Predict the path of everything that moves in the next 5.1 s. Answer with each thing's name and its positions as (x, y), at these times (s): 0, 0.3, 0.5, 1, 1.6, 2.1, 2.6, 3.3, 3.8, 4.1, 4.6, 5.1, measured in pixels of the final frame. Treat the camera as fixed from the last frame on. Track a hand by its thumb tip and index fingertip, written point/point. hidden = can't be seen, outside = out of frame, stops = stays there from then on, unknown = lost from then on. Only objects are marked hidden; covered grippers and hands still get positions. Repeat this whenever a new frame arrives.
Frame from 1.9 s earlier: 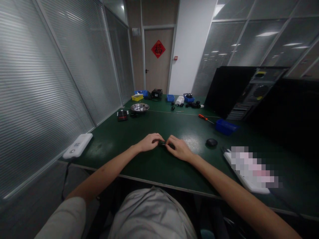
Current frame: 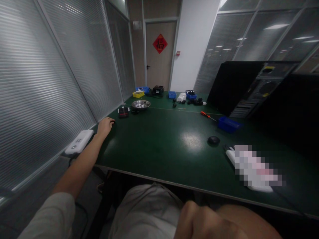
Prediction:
black-handled screwdriver: hidden (200, 186) (171, 135) (175, 138) stops
small black plastic part: (113, 123) (112, 123) (113, 123) (114, 122) (141, 125) (163, 137) (162, 138) (164, 140) (162, 138) (162, 138) (160, 136) (117, 121)
left hand: (113, 122)/(116, 121) (113, 123)/(115, 121) (113, 123)/(115, 122) (114, 123)/(115, 123) (142, 127)/(142, 126) (163, 141)/(166, 136) (163, 140)/(165, 139) (165, 142)/(167, 140) (163, 135)/(164, 135) (161, 135)/(164, 136) (162, 138)/(164, 136) (118, 123)/(120, 120)

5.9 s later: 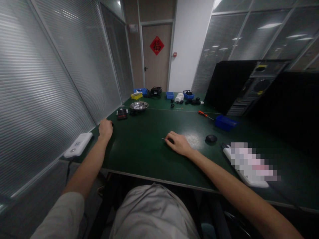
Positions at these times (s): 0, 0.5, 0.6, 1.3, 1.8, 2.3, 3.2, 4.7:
small black plastic part: (112, 124) (112, 125) (112, 125) (110, 125) (125, 126) (159, 139) (161, 141) (134, 126)
left hand: (111, 124)/(112, 124) (111, 124)/(112, 124) (111, 123)/(112, 124) (111, 124)/(111, 124) (128, 126)/(127, 124) (159, 138)/(161, 136) (161, 142)/(164, 141) (135, 128)/(137, 125)

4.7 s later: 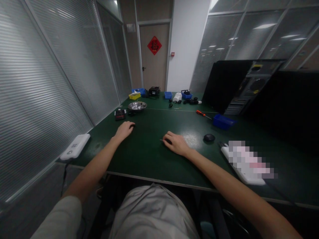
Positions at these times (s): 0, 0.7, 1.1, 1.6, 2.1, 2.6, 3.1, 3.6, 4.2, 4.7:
small black plastic part: (133, 126) (114, 123) hidden hidden hidden (123, 121) (156, 139) stops
left hand: (133, 128)/(135, 125) (113, 124)/(115, 124) (114, 124)/(116, 124) (114, 125)/(116, 124) (113, 125)/(115, 125) (124, 122)/(127, 121) (157, 142)/(161, 135) (157, 140)/(159, 139) stops

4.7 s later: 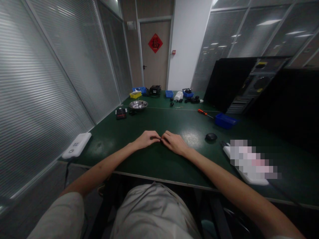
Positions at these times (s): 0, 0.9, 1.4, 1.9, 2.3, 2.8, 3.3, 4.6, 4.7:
small black plastic part: (159, 139) (158, 138) (132, 124) (115, 122) (116, 123) hidden hidden (160, 138) (160, 139)
left hand: (160, 141)/(162, 140) (159, 141)/(161, 139) (132, 126)/(134, 122) (116, 124)/(117, 122) (115, 124)/(117, 123) (115, 124)/(117, 124) (114, 125)/(117, 124) (160, 140)/(162, 138) (160, 140)/(162, 139)

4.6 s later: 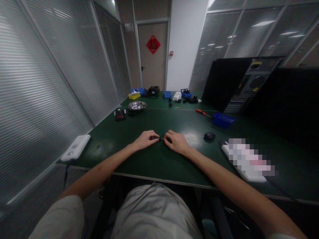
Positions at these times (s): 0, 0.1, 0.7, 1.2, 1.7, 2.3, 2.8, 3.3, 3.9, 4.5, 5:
small black plastic part: (159, 138) (159, 139) (160, 140) (159, 139) (158, 139) (154, 137) (120, 124) (114, 125) stops
left hand: (159, 140)/(160, 138) (159, 140)/(160, 139) (160, 141)/(162, 140) (160, 139)/(162, 140) (156, 137)/(159, 137) (155, 140)/(159, 138) (122, 126)/(122, 123) (114, 125)/(115, 123) stops

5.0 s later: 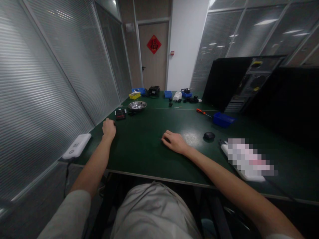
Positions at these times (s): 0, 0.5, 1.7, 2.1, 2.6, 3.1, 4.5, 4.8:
small black plastic part: (115, 123) (114, 123) (157, 137) (159, 138) (159, 138) (157, 137) (109, 125) (110, 125)
left hand: (113, 125)/(114, 124) (113, 124)/(115, 124) (158, 139)/(160, 138) (158, 140)/(160, 138) (159, 140)/(161, 139) (156, 136)/(159, 136) (111, 125)/(112, 123) (110, 125)/(112, 124)

